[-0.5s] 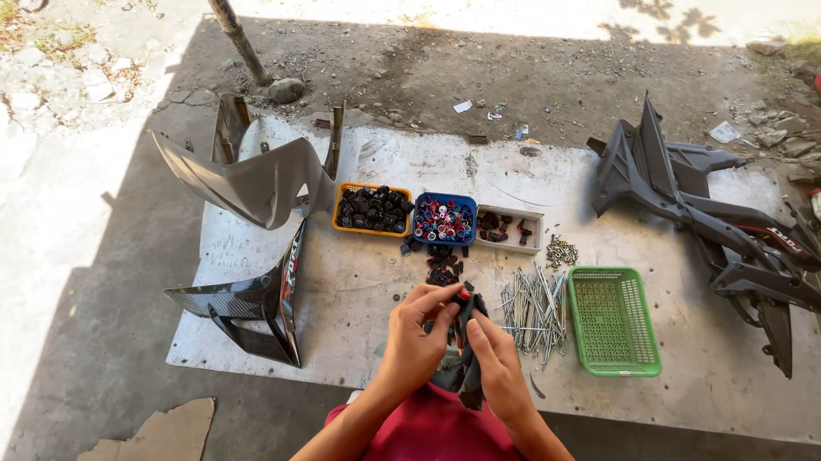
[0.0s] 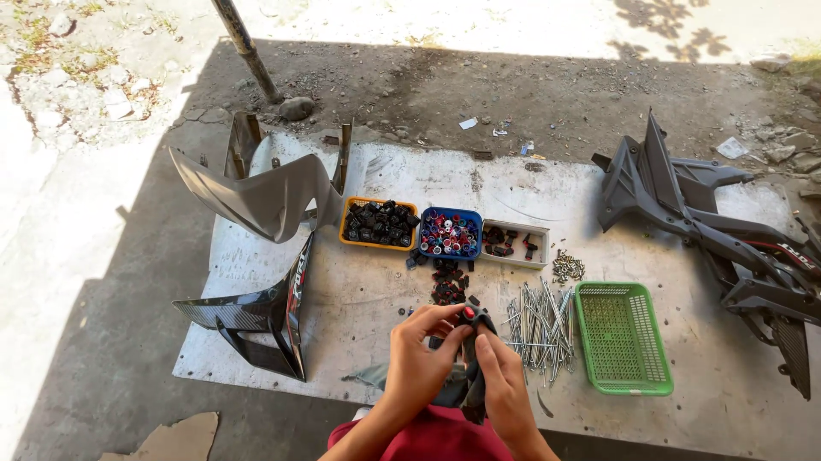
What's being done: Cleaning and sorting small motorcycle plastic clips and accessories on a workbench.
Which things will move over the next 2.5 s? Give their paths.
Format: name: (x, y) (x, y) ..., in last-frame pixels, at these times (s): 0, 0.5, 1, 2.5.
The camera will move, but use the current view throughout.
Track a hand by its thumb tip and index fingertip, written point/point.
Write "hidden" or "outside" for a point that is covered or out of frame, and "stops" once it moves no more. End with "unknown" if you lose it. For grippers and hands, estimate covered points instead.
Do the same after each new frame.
black switch with red button: (468, 315) (477, 320) (467, 318) (467, 291)
grey-blue cleaning cloth: (476, 371) (483, 365) (482, 345) (504, 343)
left hand: (466, 333)/(467, 309) (472, 336)/(478, 312) (463, 335)/(468, 311) (466, 296)/(467, 287)
right hand: (479, 340)/(457, 320) (481, 343)/(460, 329) (475, 355)/(472, 331) (480, 336)/(485, 331)

